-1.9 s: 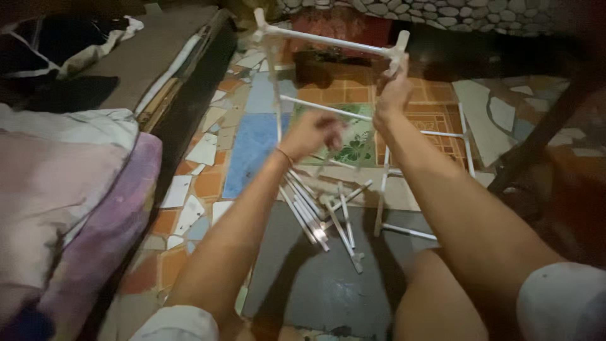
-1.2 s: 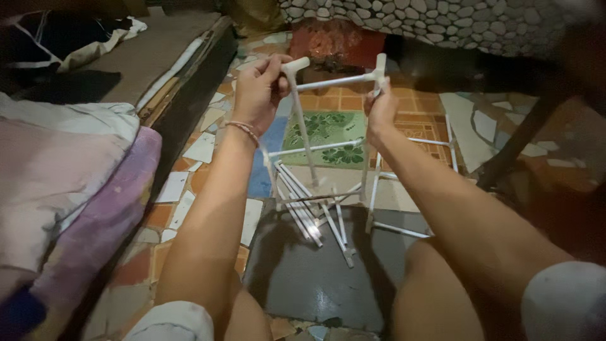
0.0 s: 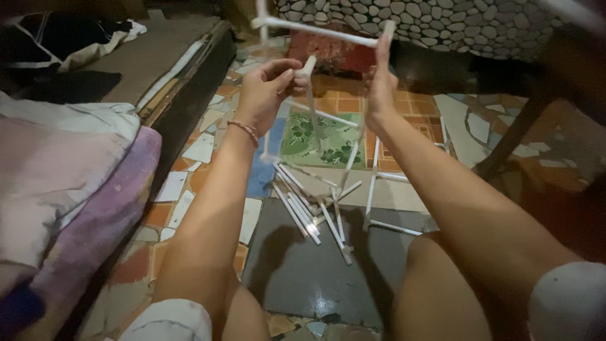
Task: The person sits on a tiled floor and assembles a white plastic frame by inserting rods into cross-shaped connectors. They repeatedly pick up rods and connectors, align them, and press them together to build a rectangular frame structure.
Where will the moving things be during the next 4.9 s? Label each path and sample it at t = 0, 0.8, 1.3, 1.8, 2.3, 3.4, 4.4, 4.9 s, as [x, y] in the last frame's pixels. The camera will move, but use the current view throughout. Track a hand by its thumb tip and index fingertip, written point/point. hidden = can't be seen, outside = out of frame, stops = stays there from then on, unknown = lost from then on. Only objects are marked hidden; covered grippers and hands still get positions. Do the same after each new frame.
white ladder-shaped rod frame: [320, 112] [339, 95] [337, 97] [336, 100] [334, 99] [344, 100] [314, 159] [310, 158]
white rod with end connector: [313, 106] [307, 119] [301, 141] [287, 174] [282, 192] stops
L-shaped pair of joined white rods: [327, 205] [327, 205] [327, 205] [327, 205] [327, 205] [277, 160] outside outside
left hand: [291, 69]/[299, 65] [297, 96]/[296, 92] [308, 129]/[300, 120] [294, 172]/[292, 170] [312, 208]/[313, 202] [267, 151]/[267, 145] outside outside
right hand: [384, 46]/[371, 70] [406, 39]/[398, 73] [408, 39]/[397, 70] [407, 36]/[393, 67] [405, 39]/[384, 53] [410, 44]/[396, 72] [379, 87]/[370, 92] [379, 88]/[369, 96]

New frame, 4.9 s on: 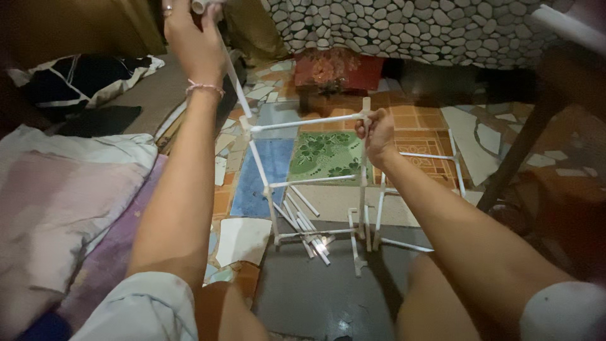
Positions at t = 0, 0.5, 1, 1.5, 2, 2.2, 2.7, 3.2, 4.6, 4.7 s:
L-shaped pair of joined white rods: [208, 14] [202, 12] [201, 13] [203, 22] [204, 24] [205, 24] [203, 24] [205, 19] [204, 30] [203, 29]
left hand: [212, 4]/outside [204, 4]/outside [210, 10]/outside [213, 21]/[211, 25] [218, 37]/[225, 55] [220, 37]/[226, 55] [219, 37]/[225, 54] stops
right hand: [375, 110]/[366, 118] [373, 113]/[364, 118] [373, 112]/[367, 121] [373, 112]/[369, 121] [372, 112]/[369, 120] [372, 112]/[369, 119] [373, 112]/[369, 120] [374, 113]/[370, 123] [375, 98]/[366, 117] [375, 97]/[367, 116]

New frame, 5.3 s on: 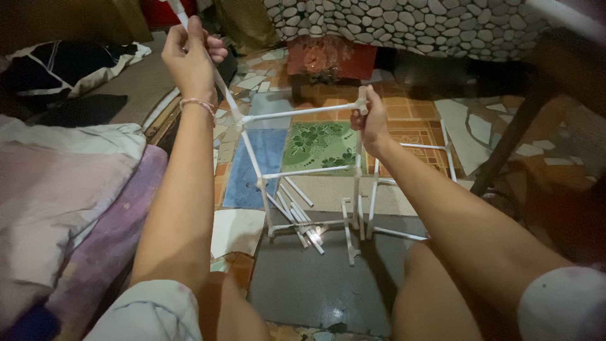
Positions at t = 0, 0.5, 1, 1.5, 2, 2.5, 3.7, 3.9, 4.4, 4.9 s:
white ladder-shaped rod frame: [308, 171] [307, 172] [309, 172] [309, 173] [317, 166] [330, 105] [331, 111] stops
L-shaped pair of joined white rods: [178, 8] [181, 10] [187, 7] [198, 3] [148, 16] [182, 166] [249, 212] stops
white rod with end connector: [347, 232] [347, 232] [347, 232] [347, 232] [347, 232] [347, 232] [347, 232] [345, 222] [308, 202] [303, 200]
white rod with cross connector: [361, 217] [361, 217] [361, 217] [361, 217] [361, 217] [361, 217] [361, 217] [361, 217] [361, 217] [350, 192]
left hand: [193, 19]/[204, 35] [197, 18]/[206, 34] [202, 17]/[210, 34] [215, 8]/[211, 25] [169, 25]/[184, 32] [193, 163]/[204, 161] [372, 256]/[367, 239] [364, 234]/[357, 236] [320, 219]/[320, 215] [356, 213]/[353, 207]
right hand: [370, 87]/[361, 107] [370, 87]/[359, 105] [371, 89]/[361, 108] [370, 89]/[360, 107] [380, 84]/[370, 103] [443, 65]/[417, 77] [430, 47]/[406, 64] [428, 48]/[405, 68] [428, 49]/[405, 69] [420, 51]/[399, 73]

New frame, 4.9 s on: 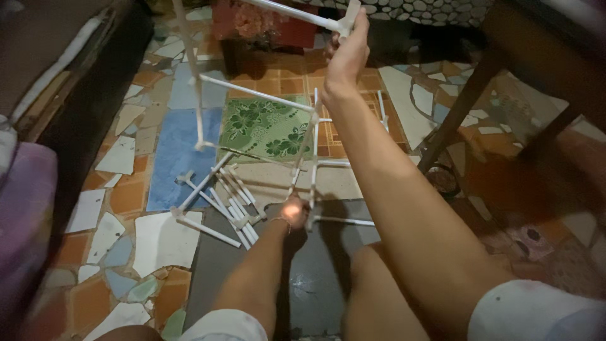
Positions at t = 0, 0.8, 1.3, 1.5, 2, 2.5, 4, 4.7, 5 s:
white ladder-shaped rod frame: [258, 94] [262, 98] [269, 105] [269, 131] [258, 150] [254, 155] [249, 158] [251, 160] [247, 163]
white rod with cross connector: [294, 182] [261, 187] [159, 166] [140, 111] outside outside [88, 29] [74, 37] [61, 35]
left hand: [303, 201]/[300, 194] [269, 197]/[266, 191] [184, 178]/[188, 177] [169, 145]/[169, 148] [127, 57]/[111, 45] [131, 53]/[124, 44] [126, 53]/[121, 40] [126, 60]/[128, 58] [122, 61]/[119, 58]
right hand: [364, 14]/[340, 43] [367, 22]/[342, 37] [385, 36]/[362, 58] [363, 46]/[349, 65] [340, 52]/[328, 73] [327, 65]/[320, 83] [315, 69]/[315, 89] [317, 70]/[312, 89] [315, 54]/[324, 44]

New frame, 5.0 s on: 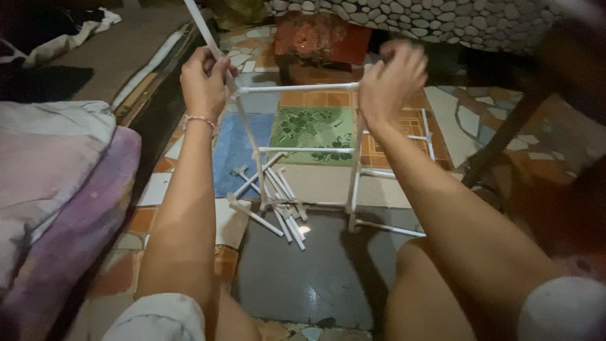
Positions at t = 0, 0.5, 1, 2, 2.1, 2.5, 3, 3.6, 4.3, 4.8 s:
white ladder-shaped rod frame: [307, 150] [309, 145] [313, 146] [317, 148] [318, 149] [317, 147] [326, 138] [313, 145] [321, 146] [366, 95]
white rod with cross connector: [206, 36] [208, 36] [216, 30] [219, 30] [221, 30] [225, 27] [231, 15] [208, 27] [209, 38] [175, 23]
left hand: [226, 59]/[224, 57] [229, 63]/[229, 59] [234, 70]/[234, 65] [240, 68]/[240, 67] [240, 69]/[240, 68] [241, 68]/[239, 63] [230, 43]/[240, 42] [220, 36]/[231, 51] [218, 44]/[231, 59] [193, 31]/[202, 33]
right hand: [378, 59]/[387, 51] [240, 117]/[250, 89] [243, 112]/[247, 103] [253, 110]/[251, 104] [254, 110]/[253, 104] [253, 106]/[252, 100] [256, 93]/[251, 86] [248, 104]/[267, 84] [252, 98]/[246, 127] [245, 78]/[254, 106]

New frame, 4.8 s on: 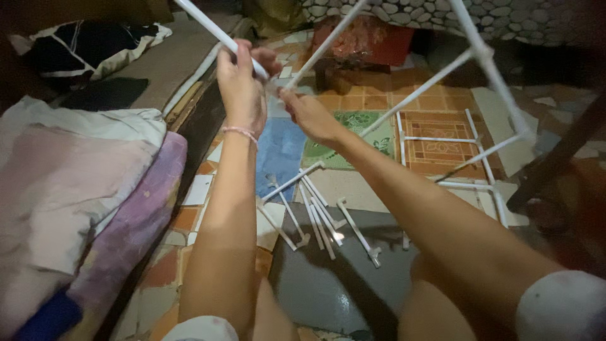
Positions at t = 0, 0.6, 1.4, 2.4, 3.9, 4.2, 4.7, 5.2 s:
white ladder-shaped rod frame: [407, 102] [427, 99] [440, 98] [437, 108] [444, 100] [440, 96] [420, 112] [432, 122]
white rod with cross connector: [223, 38] [239, 47] [251, 50] [251, 53] [231, 70] [225, 73] [231, 65] [239, 62]
left hand: [238, 45]/[246, 46] [257, 54]/[266, 59] [271, 59]/[279, 65] [238, 42]/[258, 45] [207, 55]/[236, 74] [194, 58]/[227, 78] [200, 52]/[236, 66] [208, 44]/[241, 70]
right hand: [284, 88]/[291, 114] [297, 91]/[311, 122] [305, 89]/[311, 120] [310, 93]/[316, 128] [297, 126]/[305, 142] [292, 123]/[299, 141] [293, 122]/[300, 139] [296, 123]/[304, 142]

